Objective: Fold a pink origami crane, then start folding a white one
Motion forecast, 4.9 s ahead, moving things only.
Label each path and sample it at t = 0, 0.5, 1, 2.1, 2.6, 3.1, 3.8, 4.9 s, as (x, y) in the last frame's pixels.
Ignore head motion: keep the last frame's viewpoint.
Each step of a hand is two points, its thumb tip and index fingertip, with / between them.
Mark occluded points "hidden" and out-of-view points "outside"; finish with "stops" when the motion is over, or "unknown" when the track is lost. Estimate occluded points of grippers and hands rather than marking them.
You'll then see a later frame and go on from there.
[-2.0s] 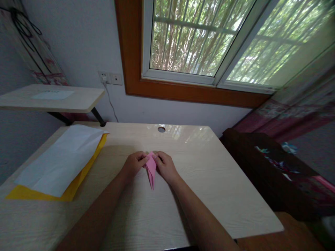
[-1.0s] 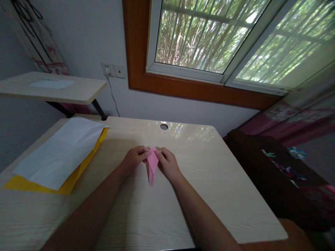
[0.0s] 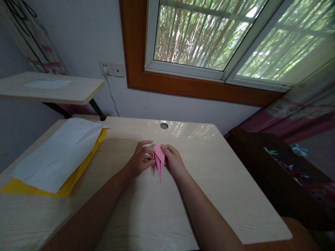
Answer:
pink origami crane: (159, 157) (158, 156) (158, 158) (153, 156) (154, 156) (152, 154) (151, 153) (149, 155)
left hand: (154, 161)/(154, 154) (155, 161)/(156, 157) (155, 159)/(159, 159) (151, 152)/(149, 154) (153, 155)/(153, 149) (151, 153)/(147, 152) (152, 151)/(149, 151) (150, 150)/(145, 149)
right hand: (162, 146)/(163, 153) (161, 146)/(161, 152) (161, 148)/(161, 153) (159, 151)/(157, 157) (160, 151)/(159, 157) (158, 153)/(158, 147) (158, 153)/(157, 151) (152, 166)/(152, 162)

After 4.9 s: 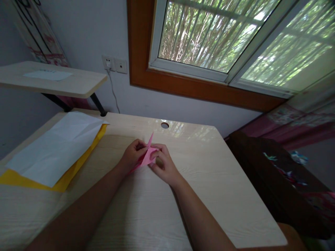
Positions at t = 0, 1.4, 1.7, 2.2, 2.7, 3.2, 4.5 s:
pink origami crane: (149, 154) (154, 153) (154, 153) (154, 153) (151, 146) (151, 147) (151, 149)
left hand: (150, 148)/(145, 148) (154, 153)/(151, 145) (154, 153)/(150, 146) (153, 152)/(151, 150) (148, 144)/(146, 145) (150, 147)/(148, 149) (151, 147)/(152, 147)
right hand: (151, 164)/(152, 161) (157, 153)/(163, 145) (155, 153)/(158, 148) (155, 153)/(158, 150) (154, 153)/(155, 154) (151, 155)/(155, 157) (150, 159)/(159, 155)

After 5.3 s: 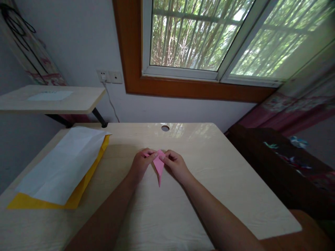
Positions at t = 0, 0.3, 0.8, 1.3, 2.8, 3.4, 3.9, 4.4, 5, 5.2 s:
pink origami crane: (159, 162) (157, 165) (161, 158) (159, 159) (161, 163) (160, 164) (161, 165) (161, 168) (163, 170) (164, 170)
left hand: (158, 154)/(159, 155) (158, 155)/(160, 156) (159, 154)/(159, 152) (154, 149)/(158, 152) (159, 157)/(153, 144) (159, 156)/(155, 156) (159, 157)/(155, 157) (155, 152)/(151, 154) (145, 145)/(144, 145) (152, 151)/(151, 148)
right hand: (161, 157)/(164, 160) (159, 159)/(162, 163) (163, 154)/(166, 158) (161, 157)/(161, 158) (161, 157)/(162, 161) (160, 158)/(161, 162) (158, 161)/(157, 162) (158, 164)/(160, 168) (158, 166)/(161, 168) (159, 165)/(163, 167)

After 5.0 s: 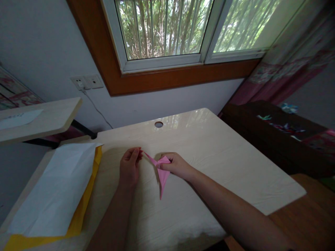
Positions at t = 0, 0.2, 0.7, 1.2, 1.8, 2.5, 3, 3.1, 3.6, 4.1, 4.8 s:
left hand: (139, 149)/(139, 149) (148, 153)/(146, 151) (148, 156)/(146, 153) (146, 154)/(147, 153) (148, 154)/(146, 151) (148, 155)/(148, 154) (146, 154)/(147, 153) (146, 154)/(147, 153) (145, 153)/(147, 151) (147, 153)/(145, 152) (148, 153)/(145, 156)

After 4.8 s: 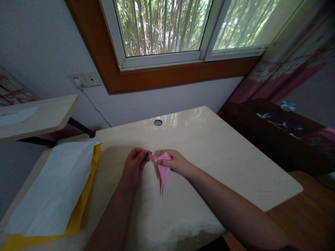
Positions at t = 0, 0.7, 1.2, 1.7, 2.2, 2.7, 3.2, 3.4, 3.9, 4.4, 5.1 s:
left hand: (147, 152)/(144, 154) (148, 154)/(145, 154) (147, 153)/(139, 151) (146, 153)/(139, 150) (150, 152)/(150, 150) (146, 150)/(151, 150) (147, 150)/(149, 153) (145, 151)/(147, 154) (144, 151)/(146, 157) (144, 150)/(147, 154) (158, 158)/(157, 153)
right hand: (157, 163)/(160, 164) (157, 163)/(159, 164) (156, 163)/(158, 164) (157, 163)/(159, 164) (157, 161)/(158, 162) (157, 162)/(157, 162) (157, 162)/(159, 163) (157, 161)/(158, 162) (157, 160)/(158, 161) (158, 159)/(159, 160) (159, 155)/(154, 160)

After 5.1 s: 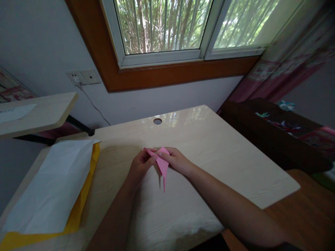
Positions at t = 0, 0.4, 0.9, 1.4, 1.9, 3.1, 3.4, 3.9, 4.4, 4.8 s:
pink origami crane: (162, 160) (158, 157) (156, 150) (159, 148) (157, 153) (151, 152) (152, 150) (152, 155) stops
left hand: (158, 157)/(157, 152) (154, 153)/(151, 151) (147, 150)/(137, 139) (153, 155)/(133, 139) (155, 157)/(157, 151) (148, 150)/(151, 150) (152, 151)/(150, 145) (153, 152)/(147, 145) stops
right hand: (158, 153)/(153, 158) (161, 147)/(159, 150) (161, 148)/(162, 153) (164, 145)/(165, 150) (162, 149)/(164, 155) (156, 159)/(154, 152) (157, 157)/(155, 155) (155, 160)/(153, 159) (156, 157)/(153, 153) (157, 152)/(156, 153)

